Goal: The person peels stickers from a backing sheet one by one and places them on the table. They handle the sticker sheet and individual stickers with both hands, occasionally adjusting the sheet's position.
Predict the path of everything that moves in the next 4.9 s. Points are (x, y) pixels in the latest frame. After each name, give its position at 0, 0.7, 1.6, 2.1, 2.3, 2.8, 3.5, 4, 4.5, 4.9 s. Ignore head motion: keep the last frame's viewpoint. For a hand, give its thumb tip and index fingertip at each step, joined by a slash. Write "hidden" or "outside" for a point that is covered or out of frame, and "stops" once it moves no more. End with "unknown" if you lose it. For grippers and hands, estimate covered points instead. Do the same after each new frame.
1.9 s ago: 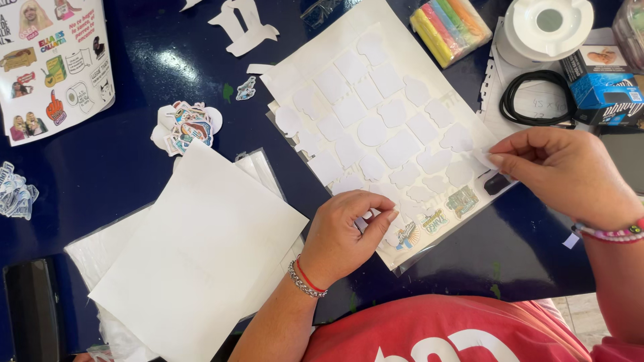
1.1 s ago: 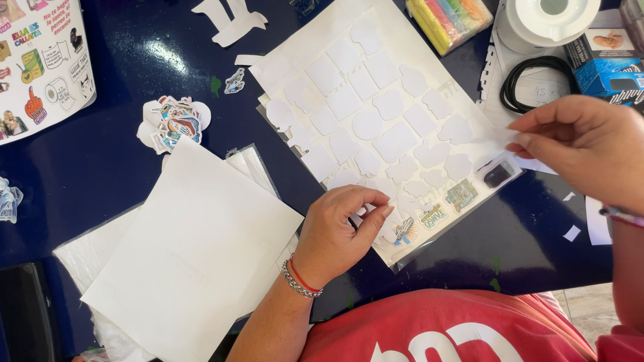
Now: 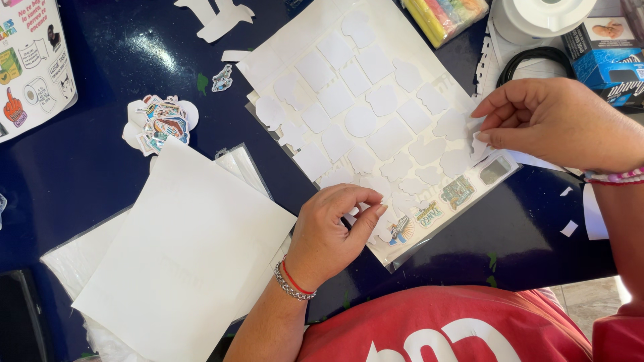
clear adhesive sheet covered with face-down stickers: (371, 121) (371, 121) (371, 121) (371, 121) (371, 121) (397, 123) (381, 104) (376, 93) stops
oval white-backed sticker: hidden hidden (368, 193) (408, 175) (473, 160) (540, 138) (540, 156) (530, 157) (481, 170) (448, 192)
left hand: (382, 210)/(377, 204) (368, 198)/(375, 186) (367, 197)/(379, 160) (385, 199)/(387, 187) (384, 203)/(373, 197) (394, 243)/(383, 216) (373, 210)/(360, 178) (362, 188)/(347, 156) (360, 191)/(346, 164) (370, 230)/(362, 213)
right hand: (483, 136)/(482, 118) (489, 138)/(496, 114) (406, 205)/(381, 192) (424, 172)/(424, 162) (485, 155)/(488, 150) (538, 154)/(527, 150) (553, 158)/(543, 154) (543, 159)/(542, 153) (496, 171)/(488, 162) (446, 201)/(442, 196)

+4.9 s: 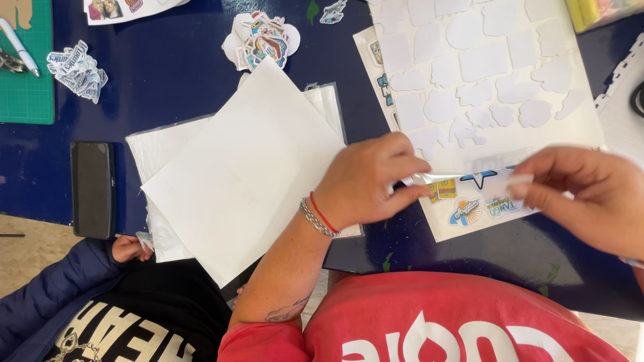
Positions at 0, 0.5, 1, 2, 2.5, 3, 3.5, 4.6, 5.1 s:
oval white-backed sticker: (520, 183) (487, 240) (585, 148) (567, 123) (567, 121) (581, 120) (593, 110) stops
square white-backed sticker: hidden hidden hidden hidden hidden hidden (487, 173) (529, 226) (518, 156)
figure-shaped white-backed sticker: hidden hidden hidden hidden hidden hidden hidden (505, 219) (493, 170)
left hand: (423, 194)/(421, 175) (404, 248)/(409, 246) (409, 284)/(416, 266) (553, 221)/(543, 171) (550, 217)/(540, 171) (558, 214)/(550, 173) (487, 144)/(530, 141) (546, 218)/(541, 211) (505, 162)/(521, 135)
right hand: (513, 193)/(511, 187) (496, 238)/(489, 233) (591, 149)/(587, 140) (584, 129)/(589, 110) (580, 120)/(596, 97) (593, 117)/(617, 108) (559, 179)/(577, 155) (574, 226)/(568, 207) (553, 150)/(548, 137)

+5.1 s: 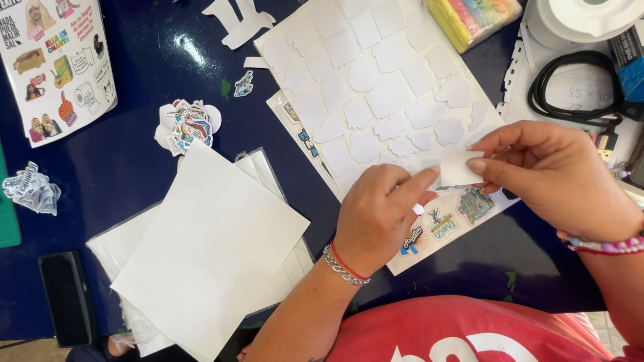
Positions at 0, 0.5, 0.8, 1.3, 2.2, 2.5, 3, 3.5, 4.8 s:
square white-backed sticker: (461, 168) (451, 164) (447, 166) (445, 167) (442, 166) (441, 165) (441, 165) (441, 165) hidden
figure-shaped white-backed sticker: (418, 209) hidden hidden hidden hidden hidden hidden hidden (436, 184)
left hand: (429, 197)/(433, 173) (443, 190)/(448, 180) (436, 194)/(445, 181) (435, 194)/(443, 180) (429, 194)/(435, 184) (434, 189)/(435, 178) (434, 190)/(435, 179) (446, 188)/(436, 168) (412, 183)/(440, 160)
right hand: (481, 166)/(475, 153) (469, 159)/(467, 145) (463, 157)/(461, 147) (461, 156)/(460, 147) (459, 153)/(463, 143) (483, 172)/(446, 149) (488, 179)/(449, 147) (494, 182)/(454, 154) (451, 201)/(444, 180)

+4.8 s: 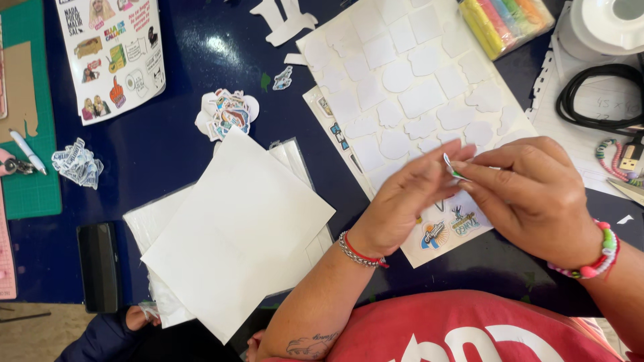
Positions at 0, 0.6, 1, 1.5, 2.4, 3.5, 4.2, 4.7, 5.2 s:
figure-shaped white-backed sticker: (453, 168) (443, 153) (441, 177) (436, 173) (440, 182) (434, 184) (447, 185) (332, 157) (281, 149)
small blue sticker with white back: (283, 78) (283, 78) (283, 78) (283, 78) (283, 78) (283, 78) (283, 78) (283, 78) (280, 100)
left hand: (430, 167)/(458, 147) (429, 171)/(433, 156) (427, 183)/(430, 171) (425, 182)/(428, 159) (425, 195)/(424, 168) (424, 192)/(412, 173) (425, 192)/(414, 176) (315, 169)/(313, 160) (281, 107)/(267, 94)
right hand: (467, 184)/(460, 162) (452, 172)/(451, 151) (456, 184)/(453, 177) (448, 185)/(440, 164) (460, 176)/(451, 164) (454, 179)/(451, 162) (471, 192)/(465, 174) (503, 148)/(503, 134) (505, 163)/(505, 143)

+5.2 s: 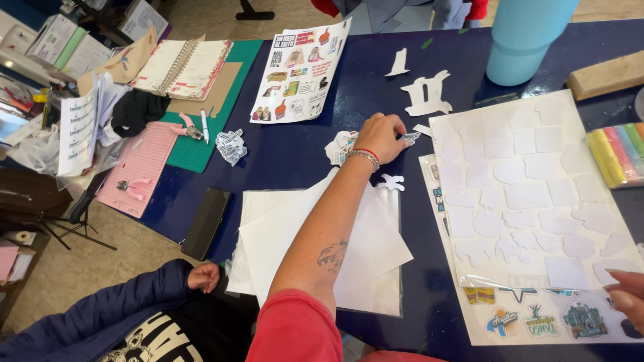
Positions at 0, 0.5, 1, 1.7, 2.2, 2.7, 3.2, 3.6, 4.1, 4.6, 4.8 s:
small blue sticker with white back: (410, 138) (534, 256) (537, 274) (528, 277) (533, 270) (533, 266) (543, 282) stops
left hand: (410, 143)/(403, 130) (510, 256)/(524, 252) (530, 271)/(541, 264) (502, 234)/(512, 226) (531, 281)/(534, 257) (530, 292)/(527, 258) (527, 270)/(531, 248) (399, 189)/(399, 179) (356, 160)/(353, 141) (352, 140)/(350, 135) (349, 136)/(347, 131)
right hand: (602, 281)/(605, 263) (603, 290)/(598, 274) (553, 293)/(549, 272) (558, 283)/(552, 275) (554, 280)/(561, 276) (594, 269)/(588, 256) (576, 313)/(541, 268) (582, 311)/(561, 284) (556, 270)/(549, 242) (552, 264)/(546, 235) (564, 271)/(558, 249)

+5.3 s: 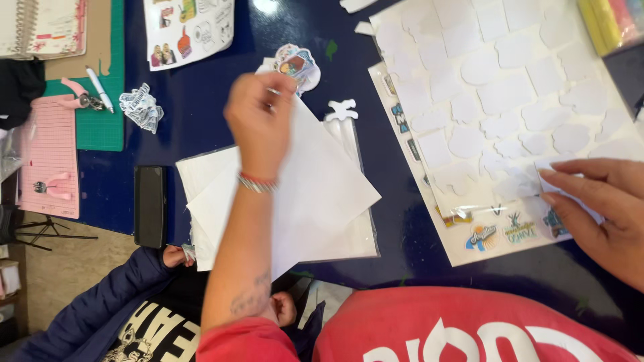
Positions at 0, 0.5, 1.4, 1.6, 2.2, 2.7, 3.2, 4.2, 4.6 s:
small striped blue and red sticker: hidden (469, 188) (348, 113) stops
hexagonal brown and blue sticker with white back: (294, 65) (294, 65) (293, 76) (293, 78) (378, 149) (475, 230) (475, 219) (471, 209) (469, 207)
left hand: (289, 87)/(289, 87) (453, 198)/(466, 184) (303, 85)/(304, 76) (298, 88)/(281, 75) (363, 161)/(375, 143) (459, 242)/(466, 244) (459, 235)/(464, 226) (457, 232)/(457, 229) (458, 232)/(457, 228)
right hand: (552, 199)/(549, 176) (546, 202)/(542, 179) (545, 195)/(540, 173) (545, 189)/(541, 167) (549, 220)/(547, 199) (501, 254)/(493, 239) (507, 241)/(502, 225) (484, 281)/(466, 245) (483, 285)/(465, 247)

